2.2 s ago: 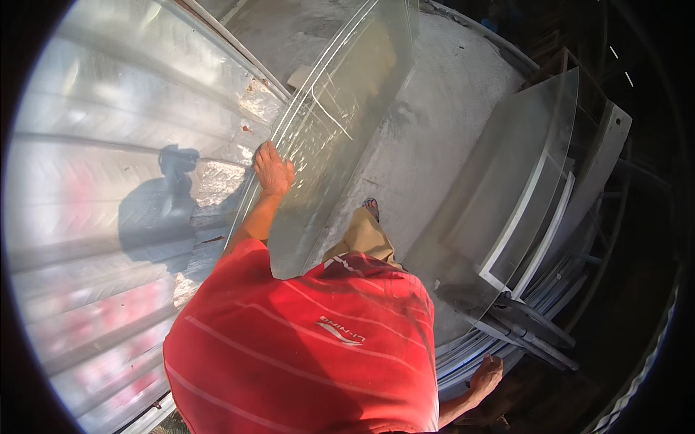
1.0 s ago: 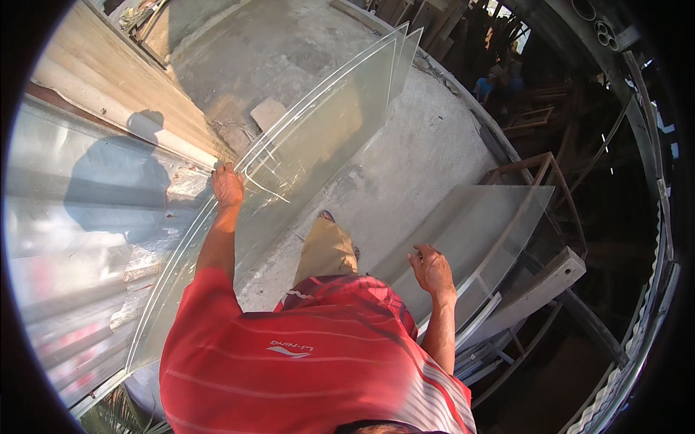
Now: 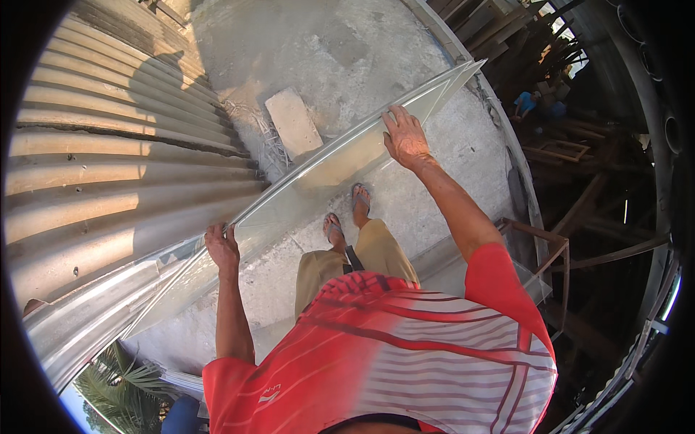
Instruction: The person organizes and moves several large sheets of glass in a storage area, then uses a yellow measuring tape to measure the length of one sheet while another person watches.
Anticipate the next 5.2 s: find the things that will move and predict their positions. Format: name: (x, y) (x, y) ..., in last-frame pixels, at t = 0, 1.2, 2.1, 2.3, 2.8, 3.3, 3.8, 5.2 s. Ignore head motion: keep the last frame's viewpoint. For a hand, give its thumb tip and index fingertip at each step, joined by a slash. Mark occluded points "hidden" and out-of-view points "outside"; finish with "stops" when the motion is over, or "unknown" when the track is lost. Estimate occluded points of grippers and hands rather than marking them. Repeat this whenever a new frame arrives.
large glass sheet: (277, 220) (279, 204) (280, 237) (300, 228) (306, 219) (291, 231) (285, 239) (284, 240)
left hand: (231, 227)/(223, 223) (207, 236)/(217, 240) (243, 255)/(251, 255) (245, 259)/(252, 257) (238, 260)/(246, 257) (241, 260)/(249, 258) (244, 273)/(252, 271) (248, 271)/(256, 268)
right hand: (389, 133)/(389, 111) (380, 131)/(376, 125) (411, 152)/(408, 144) (412, 154)/(411, 146) (362, 196)/(369, 205) (339, 208)/(350, 225) (341, 211)/(346, 233) (341, 211)/(346, 232)

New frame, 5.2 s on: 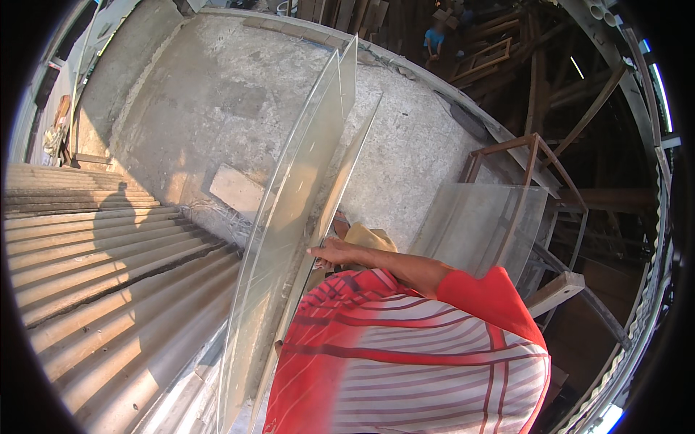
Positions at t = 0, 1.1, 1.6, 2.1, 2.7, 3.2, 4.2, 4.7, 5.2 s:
large glass sheet: (292, 295) (276, 350) (269, 357) (271, 344) (283, 327) (275, 350) (281, 368) (280, 371) (265, 394)
left hand: (276, 338)/(282, 332) (277, 323)/(288, 316) (263, 403)/(276, 390) (258, 394)/(257, 388) (257, 395)/(257, 389) (258, 399)/(262, 393) (273, 409)/(279, 405) (272, 407)/(278, 404) (262, 400)/(269, 396)
right hand: (309, 250)/(326, 263) (289, 276)/(298, 283) (301, 282)/(301, 284) (298, 316)/(310, 302) (298, 294)/(313, 294) (284, 334)/(291, 331) (310, 341)/(312, 340) (306, 342)/(310, 343) (267, 392)/(282, 388)

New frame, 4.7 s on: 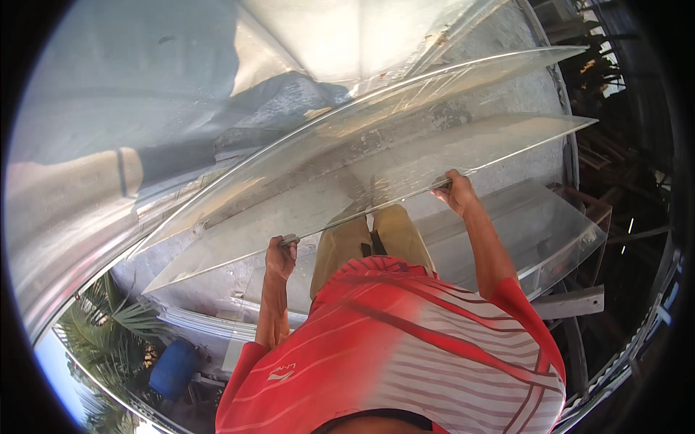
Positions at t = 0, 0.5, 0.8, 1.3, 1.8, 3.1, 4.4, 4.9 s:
large glass sheet: (364, 187) (303, 207) (284, 220) (258, 233) (214, 249) (228, 234) (231, 240) (231, 257)
left hand: (279, 235)/(291, 236) (283, 214)/(298, 214) (269, 249)/(276, 242) (184, 271)/(167, 260) (185, 268)/(184, 266) (167, 254)/(166, 258) (165, 256)/(162, 266) (170, 263)/(165, 274)
right hand: (448, 172)/(440, 179) (336, 198)/(337, 211) (357, 192)/(349, 190) (356, 183)/(349, 185) (210, 251)/(238, 246) (204, 251)/(212, 251) (173, 278)/(189, 276) (182, 287)/(198, 286)

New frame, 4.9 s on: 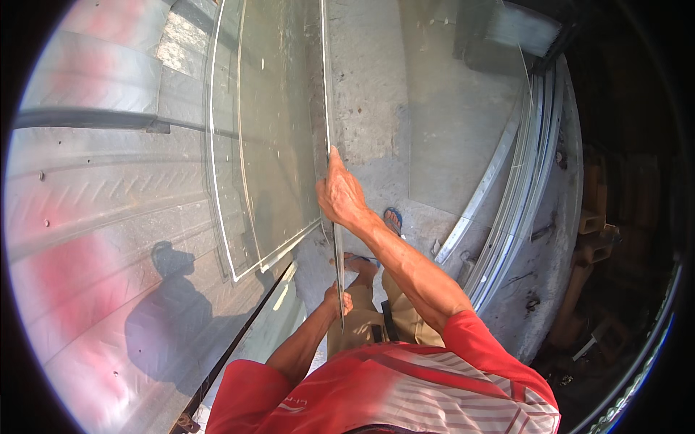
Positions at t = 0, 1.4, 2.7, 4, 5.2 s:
large glass sheet: (327, 98) (369, 129) (413, 121) outside outside
left hand: (333, 280)/(341, 293) (384, 278)/(388, 290) (435, 265)/(440, 273) outside outside
right hand: (327, 184)/(339, 153) (380, 169)/(385, 156) (444, 165)/(443, 139) (432, 193)/(434, 169) outside

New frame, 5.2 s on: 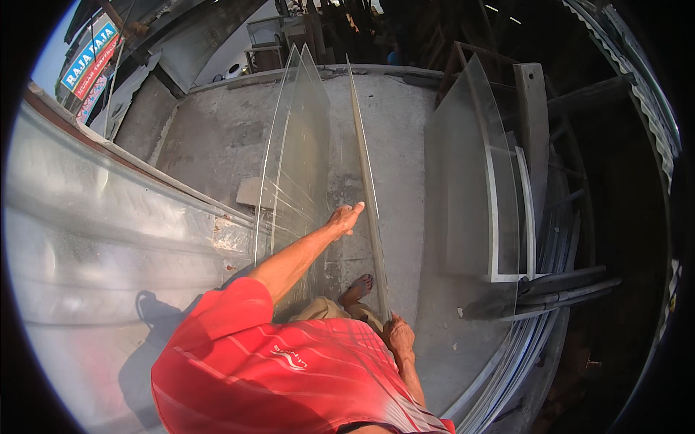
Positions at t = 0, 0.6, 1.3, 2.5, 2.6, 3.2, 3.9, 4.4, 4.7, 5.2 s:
large glass sheet: (375, 239) (376, 213) (375, 203) (433, 200) (438, 198) (462, 246) (458, 249) (455, 256) (456, 250) (449, 230)
left hand: (362, 206)/(351, 211) (375, 169)/(366, 175) (370, 179)/(364, 188) (431, 169)/(425, 179) (436, 172)/(429, 182) (442, 165)/(436, 172) (444, 160)/(439, 166) (440, 155)/(436, 161) (438, 156)/(432, 164) (442, 173)/(435, 181)
right hand: (393, 323)/(392, 314) (382, 315)/(392, 322) (380, 260)/(383, 265) (434, 267)/(435, 272) (437, 269)/(437, 274) (447, 255)/(445, 259) (445, 251)/(442, 255) (447, 259)/(444, 262) (445, 282)/(446, 284) (440, 301)/(438, 304)

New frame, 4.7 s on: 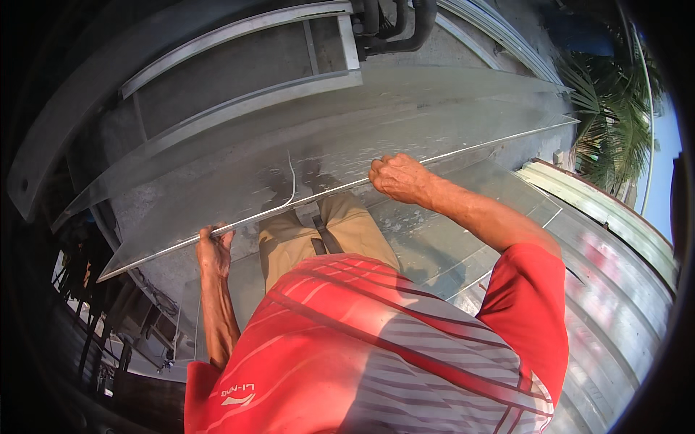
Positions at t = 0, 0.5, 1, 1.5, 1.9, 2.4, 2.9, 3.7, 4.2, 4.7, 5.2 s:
large glass sheet: (331, 163) (303, 177) (306, 169) (307, 166) (307, 149) (340, 140) (391, 125) (376, 144) (374, 143) (371, 141) (369, 119)
left hand: (208, 224)/(220, 223) (229, 214)/(242, 213) (238, 210)/(250, 211) (225, 199)/(240, 202) (215, 195)/(226, 197) (210, 191)/(218, 196) (183, 192)/(196, 197) (324, 182)/(331, 183) (319, 179)/(327, 182) (310, 177)/(317, 179) (303, 139)/(311, 142)
right hand: (386, 179)/(386, 176) (401, 166)/(404, 167) (413, 162)/(417, 162) (407, 157)/(412, 159) (396, 153)/(400, 155) (405, 160)/(410, 149) (500, 125)/(486, 137) (485, 146)/(478, 145) (487, 143)/(479, 143) (483, 137)/(475, 138) (482, 108)/(472, 109)

